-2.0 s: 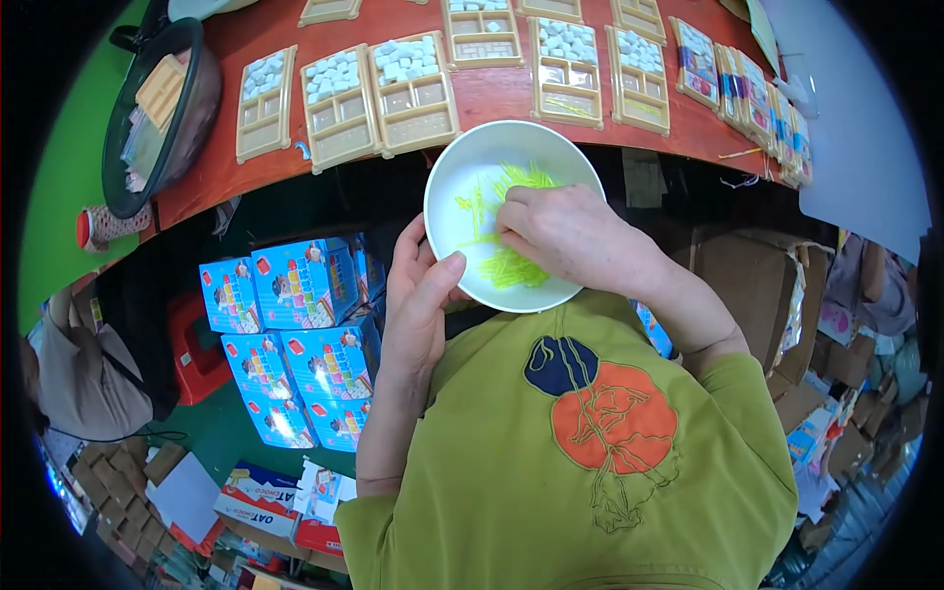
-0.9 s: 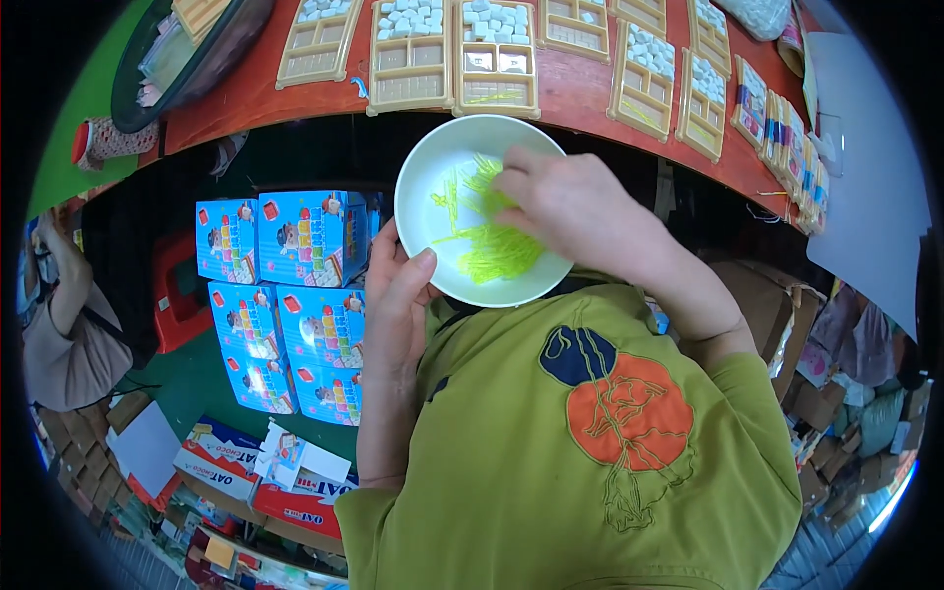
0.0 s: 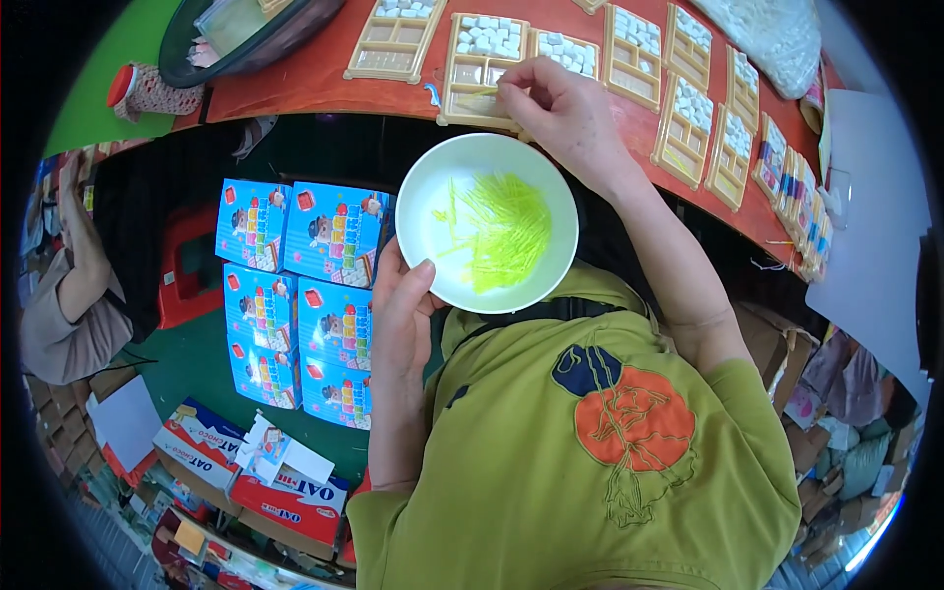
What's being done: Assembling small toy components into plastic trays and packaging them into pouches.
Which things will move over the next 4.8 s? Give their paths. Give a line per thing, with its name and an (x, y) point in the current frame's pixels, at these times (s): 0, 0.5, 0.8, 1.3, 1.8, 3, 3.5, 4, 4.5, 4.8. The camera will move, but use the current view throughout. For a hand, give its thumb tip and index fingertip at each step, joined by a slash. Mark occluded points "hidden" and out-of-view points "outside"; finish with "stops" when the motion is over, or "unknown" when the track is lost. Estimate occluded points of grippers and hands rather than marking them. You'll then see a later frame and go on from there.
white bowl of green sticks: (487, 223) (483, 220) (454, 213) (430, 199) (419, 201) (489, 124) (510, 121) (509, 126) (502, 139) (527, 160)
left hand: (424, 261)/(417, 225) (417, 264)/(408, 220) (387, 263)/(380, 218) (367, 249)/(360, 211) (356, 256)/(350, 214) (407, 167)/(403, 135) (430, 158)/(421, 124) (432, 160)/(421, 128) (431, 170)/(413, 136) (461, 191)/(435, 151)
right hand: (505, 91)/(509, 87) (490, 239)/(501, 224) (461, 244)/(470, 230) (426, 210)/(424, 200) (383, 55)/(390, 46) outside (531, 193)/(534, 165) (580, 11)/(572, 7) (558, 85)/(557, 79) (578, 222)/(572, 204)

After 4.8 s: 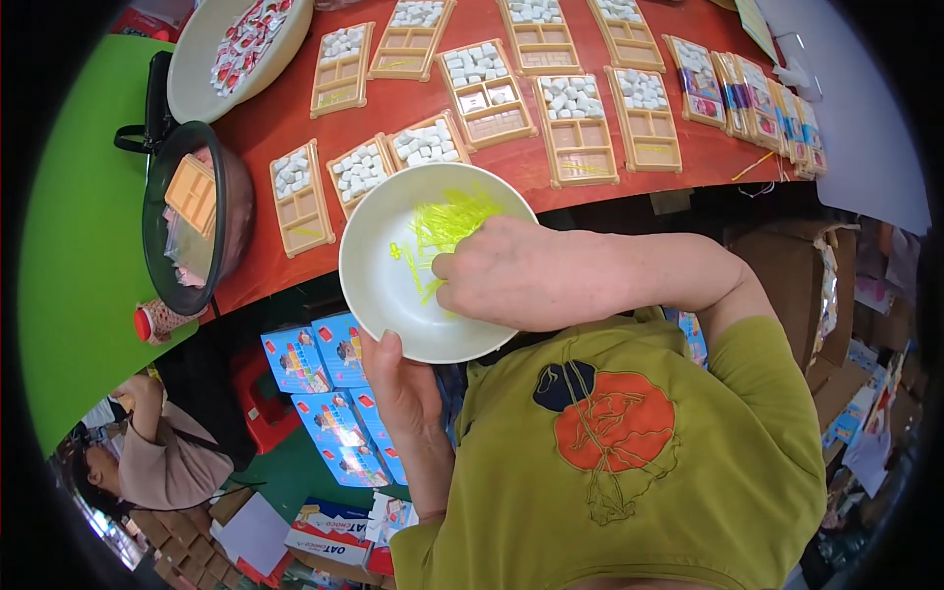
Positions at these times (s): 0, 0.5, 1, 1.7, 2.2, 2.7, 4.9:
white bowl of green sticks: (438, 263) (459, 273) (474, 278) (545, 254) (555, 236) (579, 222) hidden
left hand: (386, 332)/(374, 287) (406, 337)/(391, 291) (423, 339)/(407, 292) (488, 306)/(468, 255) (500, 283)/(474, 238) (523, 266)/(496, 218) (406, 296)/(408, 286)
right hand: (495, 299)/(483, 287) (495, 325)/(469, 312) (487, 127)/(470, 114) (562, 308)/(563, 294) (554, 53)/(553, 45) (598, 284)/(605, 262) (798, 41)/(789, 35)

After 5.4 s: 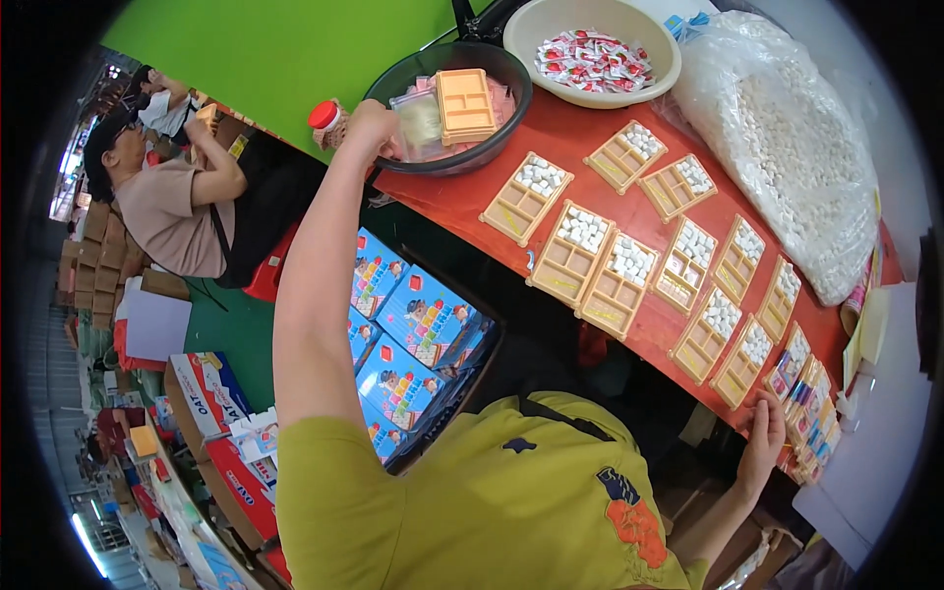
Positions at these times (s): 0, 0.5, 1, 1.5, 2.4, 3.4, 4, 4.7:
bunch of pink packets: hidden hidden (429, 127) (393, 91) (732, 241) (737, 268) (708, 230) (691, 232)
stack of clear pouches: (417, 125) (447, 100) (448, 103) (433, 121) stops
small pink packet: hidden hidden hidden hidden (739, 291) (737, 391) hidden hidden
small pink packet: hidden hidden hidden hidden hidden hidden (715, 352) (696, 360)
left hand: (397, 115)/(399, 115) (425, 109)/(429, 93) (435, 159)/(436, 127) (402, 101)/(398, 87) (729, 246)/(728, 236) (736, 271)/(733, 261) (706, 236)/(703, 230) (688, 236)/(691, 228)
right hand: (767, 404)/(761, 394) (735, 398)/(728, 390) (723, 405)/(715, 399) (725, 410)/(719, 402) (726, 294)/(734, 291) (745, 380)/(754, 365) (719, 366)/(725, 362) (724, 250)/(724, 240)

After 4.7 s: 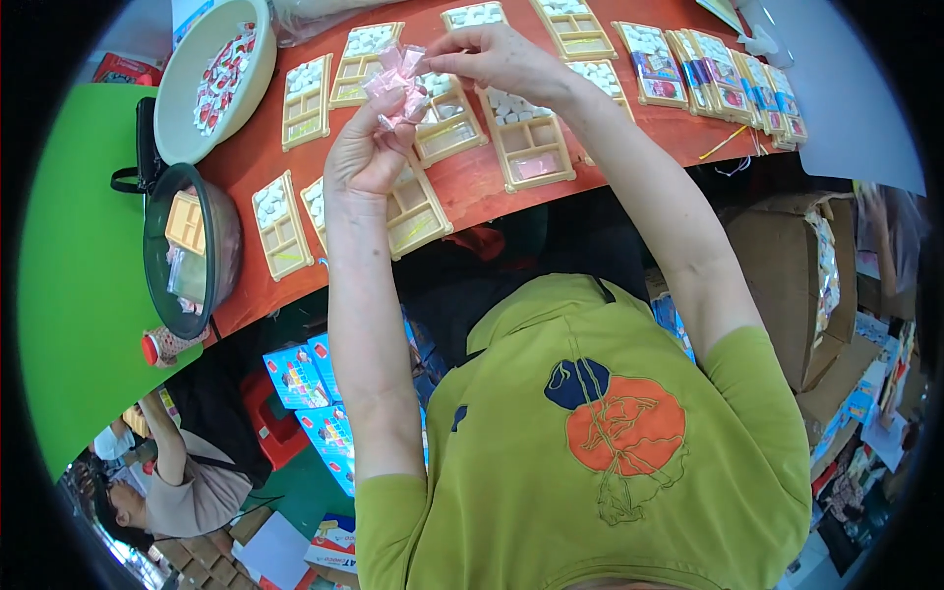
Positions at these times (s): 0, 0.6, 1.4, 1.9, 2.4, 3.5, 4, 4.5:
bunch of pink packets: (398, 84) (356, 104) (323, 120) (324, 127) (318, 135) (281, 169) (275, 176) (273, 179)
small pink packet: (415, 62) (439, 139) stops
small pink packet: hidden hidden (398, 191) (408, 222) stops
left hand: (394, 91)/(399, 79) (358, 108)/(355, 100) (324, 134)/(329, 120) (316, 134)/(324, 120) (324, 139)/(323, 121) (273, 156)/(267, 145) (277, 175)/(280, 161) (275, 178)/(278, 164)
right hand: (437, 57)/(439, 47) (461, 130)/(449, 122) (424, 171)/(406, 167) (446, 221)/(422, 212) (374, 181)/(364, 172) (386, 249)/(364, 248) (330, 208)/(332, 190) (355, 226)/(357, 210)

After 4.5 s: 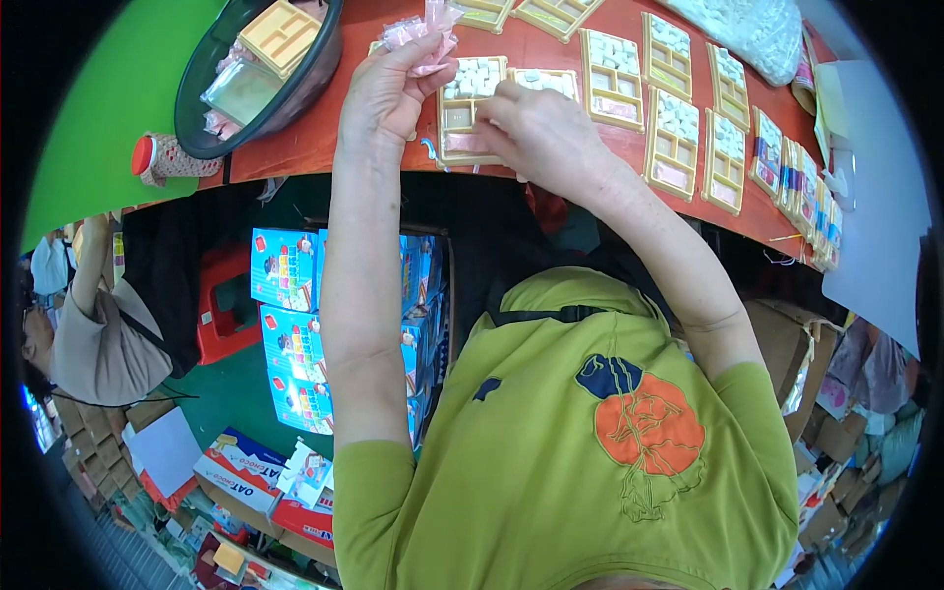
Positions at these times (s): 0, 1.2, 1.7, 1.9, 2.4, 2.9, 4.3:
bunch of pink packets: (423, 37) (361, 32) (418, 48) (445, 44) (415, 41) (467, 21) (635, 36)
small pink packet: hidden hidden (454, 36) (484, 46) (471, 16) hidden (472, 13)
small pink packet: hidden hidden hidden hidden hidden (498, 30) (549, 15)
left hand: (434, 37)/(433, 29) (368, 23)/(365, 20) (435, 39)/(435, 37) (466, 39)/(463, 35) (433, 34)/(428, 32) (489, 16)/(488, 12) (646, 29)/(646, 34)
right hand: (485, 131)/(494, 118) (408, 122)/(391, 110) (477, 26)/(475, 10) (492, 28)/(495, 30) (487, 15)/(482, 11) (516, 15)/(515, 15) (694, 45)/(685, 47)

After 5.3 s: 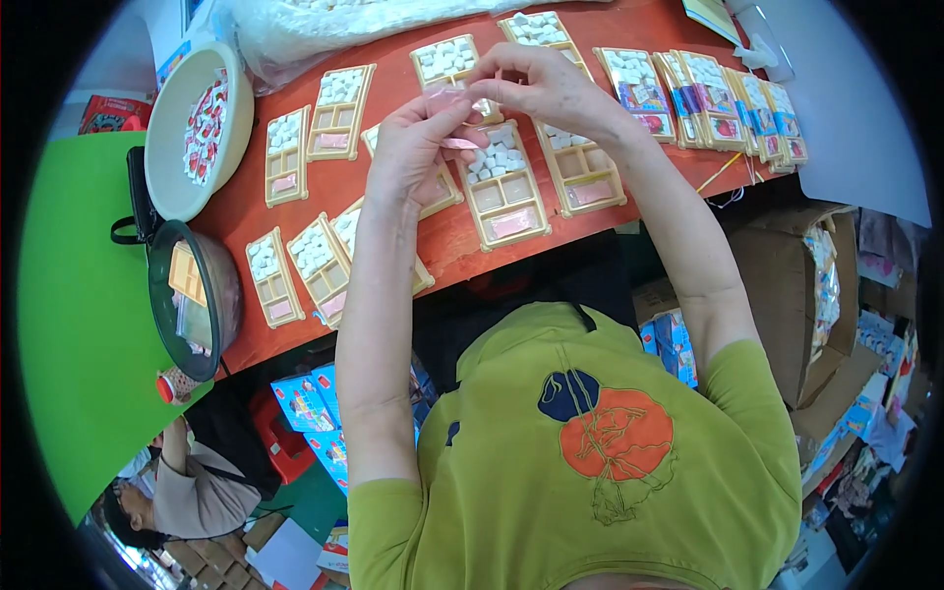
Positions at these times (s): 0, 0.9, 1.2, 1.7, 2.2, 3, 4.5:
bunch of pink packets: (451, 112) (491, 99) (361, 94) (170, 328) hidden hidden hidden
bunch of red and white sachets: hidden hidden hidden hidden hidden (233, 129) (485, 160)
left hand: (462, 95)/(468, 102) (494, 78)/(512, 88) (360, 78)/(370, 84) (161, 308)/(165, 307) (186, 330)/(187, 335) (248, 127)/(221, 113) (512, 143)/(503, 128)
right hand: (483, 81)/(477, 73) (515, 74)/(511, 68) (506, 76)/(500, 68) (631, 107)/(618, 97) (622, 118)/(614, 117) (639, 156)/(637, 155) (575, 123)/(573, 125)

